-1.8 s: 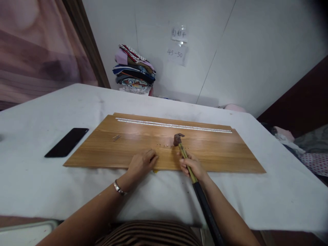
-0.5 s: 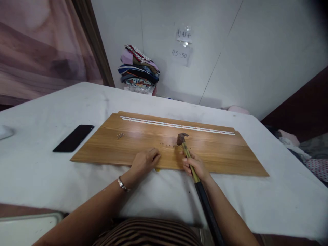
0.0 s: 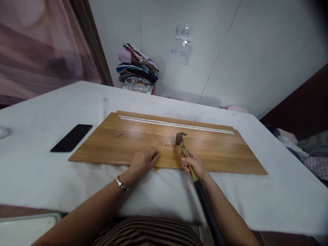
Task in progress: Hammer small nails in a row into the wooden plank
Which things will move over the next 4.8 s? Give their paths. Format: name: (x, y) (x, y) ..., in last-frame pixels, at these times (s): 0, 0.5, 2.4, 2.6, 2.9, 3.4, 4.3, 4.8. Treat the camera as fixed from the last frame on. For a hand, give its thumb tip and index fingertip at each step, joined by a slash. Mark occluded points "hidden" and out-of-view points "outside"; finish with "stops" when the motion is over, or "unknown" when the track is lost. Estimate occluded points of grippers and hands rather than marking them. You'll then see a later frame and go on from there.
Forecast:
claw hammer with yellow and black handle: (195, 178) (195, 177) (200, 177) (201, 177) (201, 178) (201, 177) (204, 176) (203, 176)
small metal nail: (119, 135) (119, 135) (119, 135) (119, 135) (116, 136) (141, 138) (181, 142) (183, 142)
right hand: (182, 159)/(180, 153) (182, 159)/(180, 153) (189, 154)/(187, 149) (190, 153)/(189, 148) (190, 153)/(189, 147) (191, 153)/(189, 147) (194, 151)/(192, 146) (193, 151)/(192, 146)

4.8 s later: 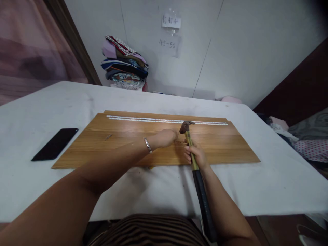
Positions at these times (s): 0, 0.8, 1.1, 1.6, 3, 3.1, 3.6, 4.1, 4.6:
claw hammer with yellow and black handle: (196, 171) (194, 172) (192, 173) stops
left hand: (173, 140)/(173, 142) (162, 137)/(164, 137) (149, 152)/(147, 156) stops
right hand: (185, 147)/(184, 141) (182, 151)/(180, 144) (180, 153)/(178, 147) (179, 153)/(177, 148) stops

